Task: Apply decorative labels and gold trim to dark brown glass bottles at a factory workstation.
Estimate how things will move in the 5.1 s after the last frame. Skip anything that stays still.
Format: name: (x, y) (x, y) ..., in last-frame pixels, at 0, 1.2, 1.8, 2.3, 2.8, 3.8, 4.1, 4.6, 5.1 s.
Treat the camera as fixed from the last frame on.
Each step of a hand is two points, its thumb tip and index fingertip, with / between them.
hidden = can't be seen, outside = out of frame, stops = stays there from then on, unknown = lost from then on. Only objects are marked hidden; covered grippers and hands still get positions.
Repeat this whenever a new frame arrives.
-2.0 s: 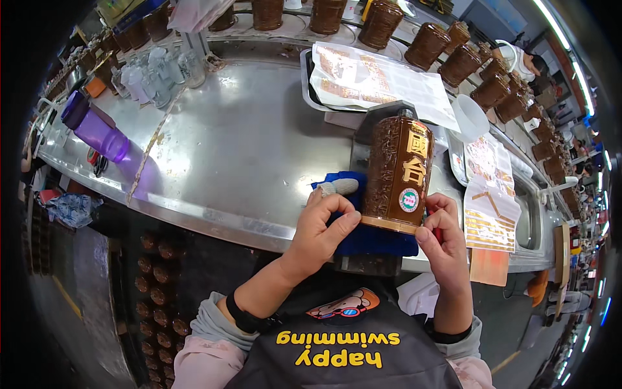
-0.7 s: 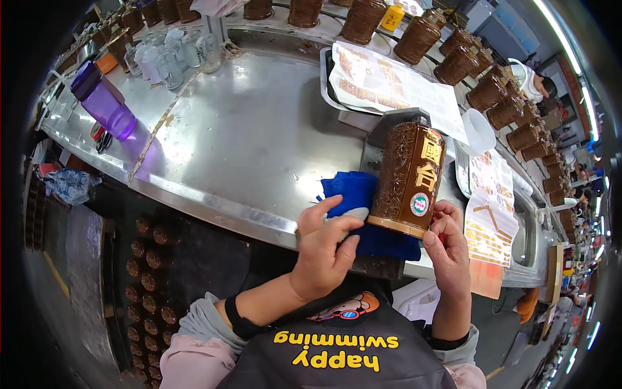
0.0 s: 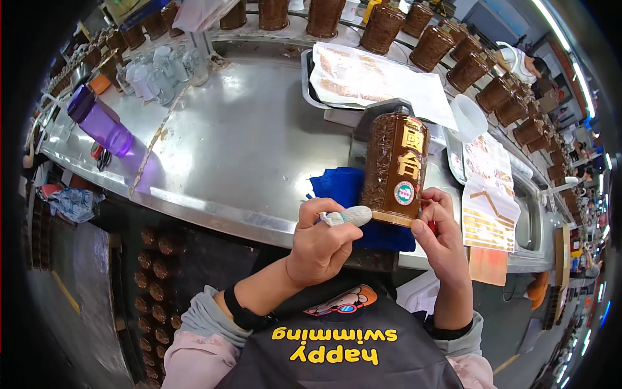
left hand: (349, 233)/(353, 229) (376, 245)/(388, 248) (370, 234)/(382, 245) (364, 236)/(371, 244) (363, 236)/(371, 240) (368, 235)/(386, 236) (362, 233)/(374, 241) (362, 233)/(377, 242) (360, 233)/(386, 235)
right hand: (412, 224)/(422, 229) (416, 236)/(421, 234) (418, 234)/(420, 235) (416, 231)/(418, 234) (418, 229)/(416, 234) (417, 224)/(412, 229) (417, 224)/(411, 229) (415, 224)/(409, 226) (414, 223)/(413, 231)

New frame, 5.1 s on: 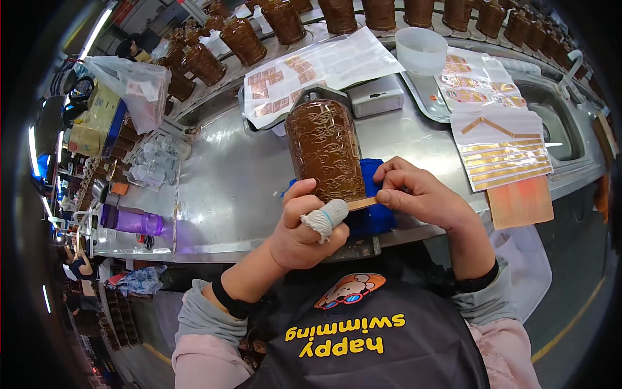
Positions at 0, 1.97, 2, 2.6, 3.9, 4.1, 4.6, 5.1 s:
gold trim strip: (362, 203) (358, 205) (358, 205) (363, 205) (362, 206) (363, 206) (343, 210) (351, 207)
left hand: (334, 227)/(347, 223) (334, 231)/(338, 234) (332, 231)/(335, 234) (340, 227)/(348, 235) (340, 229)/(347, 234) (342, 227)/(348, 233) (331, 228)/(318, 209) (342, 206)/(326, 188)
right hand: (380, 198)/(390, 205) (380, 197)/(389, 203) (379, 197)/(388, 203) (377, 202)/(387, 202) (375, 201)/(387, 201) (382, 204)/(393, 202) (367, 213)/(380, 202) (366, 213)/(382, 202)

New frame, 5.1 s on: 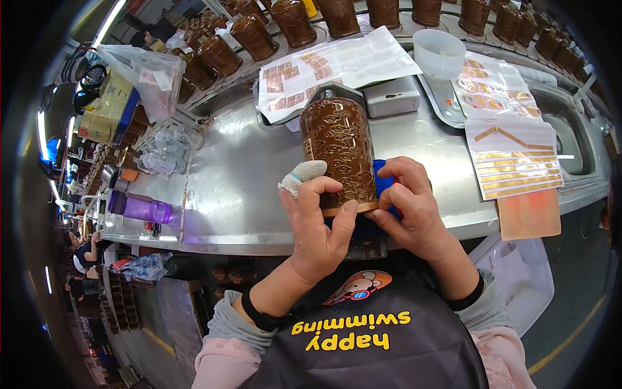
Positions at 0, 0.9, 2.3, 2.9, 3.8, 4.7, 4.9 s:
gold trim strip: (360, 207) (319, 212) (322, 212) (362, 205) (350, 206) stops
left hand: (351, 206)/(336, 186) (367, 232)/(376, 225) (362, 232)/(368, 226) (345, 235)/(351, 227) (347, 209)/(331, 167) (352, 210)/(319, 167) (354, 207)/(317, 162)
right hand: (375, 214)/(391, 204) (375, 213)/(390, 205) (376, 214)/(391, 208) (374, 214)/(390, 207) (373, 182)/(375, 173) (381, 182)/(385, 175) (380, 183)/(385, 177)

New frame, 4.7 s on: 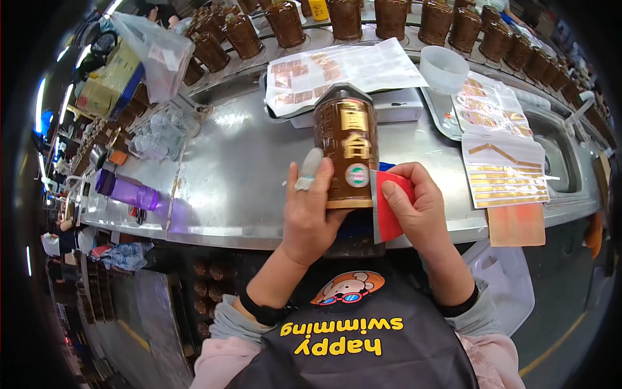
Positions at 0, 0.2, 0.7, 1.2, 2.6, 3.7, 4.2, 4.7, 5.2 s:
red squeegee: (391, 205) (393, 205) (393, 206) (389, 208) (407, 184) (386, 228) (392, 227) (402, 204) (397, 199)
left hand: (354, 208)/(330, 162) (357, 205)/(328, 156) (360, 205)/(342, 156) (345, 202)/(314, 158) (346, 204)/(318, 161) (345, 206)/(313, 162) (343, 203)/(317, 165) (342, 201)/(328, 173) (321, 229)/(314, 216)
right hand: (387, 182)/(391, 177) (387, 183)/(390, 178) (387, 185)/(391, 178) (384, 187)/(387, 181) (396, 188)/(399, 182) (392, 230)/(388, 215) (389, 239)/(391, 221) (392, 210)/(397, 199) (389, 203)/(392, 195)

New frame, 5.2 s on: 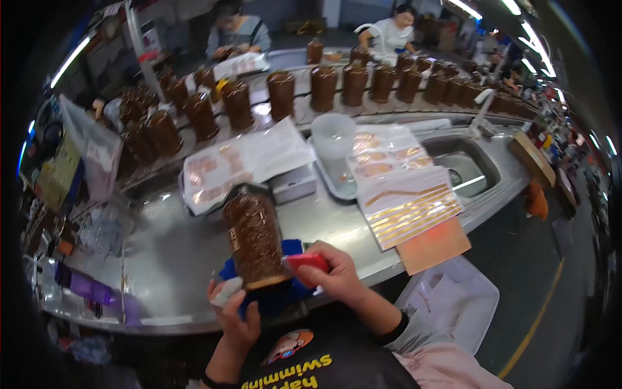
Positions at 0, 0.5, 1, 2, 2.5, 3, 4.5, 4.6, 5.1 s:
brown glass bottle with gold labels: (255, 237) (258, 234) (257, 232) (257, 231) (256, 235) (259, 235) outside outside outside
gold trim strip: (267, 282) (289, 273) (287, 274) (276, 277) (270, 279) (271, 278) hidden hidden hidden
red squeegee: (306, 265) (319, 261) (321, 262) (323, 267) (314, 272) (316, 258) hidden hidden hidden
left hand: (252, 302)/(242, 293) (277, 298)/(282, 297) (272, 297)/(279, 291) (285, 292)/(295, 288) (261, 277)/(244, 249) (216, 229)/(217, 214) outside outside outside
right hand: (300, 270)/(302, 262) (314, 258)/(316, 254) (315, 258)/(318, 255) (319, 251)/(316, 233) (305, 261)/(307, 252) (313, 269)/(310, 237) (180, 331)/(157, 326) (184, 320)/(164, 318) (185, 317)/(169, 315)

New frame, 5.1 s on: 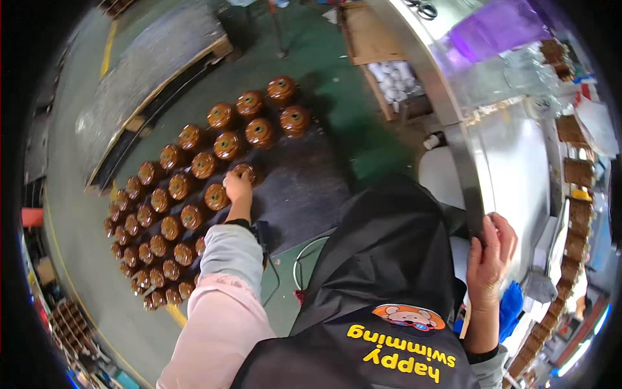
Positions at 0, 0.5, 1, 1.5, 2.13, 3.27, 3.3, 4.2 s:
plain brown glass bottle: hidden (581, 249) (581, 249) (580, 242) (545, 342) (514, 292) stops
gold lettering label decal: hidden hidden hidden hidden hidden (491, 331) (491, 331) (516, 338)
left hand: (246, 172)/(234, 173) (268, 178)/(254, 167) (340, 210)/(333, 210) (457, 256)/(461, 250) (560, 312)/(550, 313) (501, 319)/(529, 292) stops
right hand: (480, 241)/(486, 219) (479, 260)/(496, 240) (583, 236)/(590, 228) (586, 235)/(586, 239) (567, 317)/(565, 310) (494, 350)/(491, 353) (494, 345)/(491, 348) (529, 346)/(528, 347)

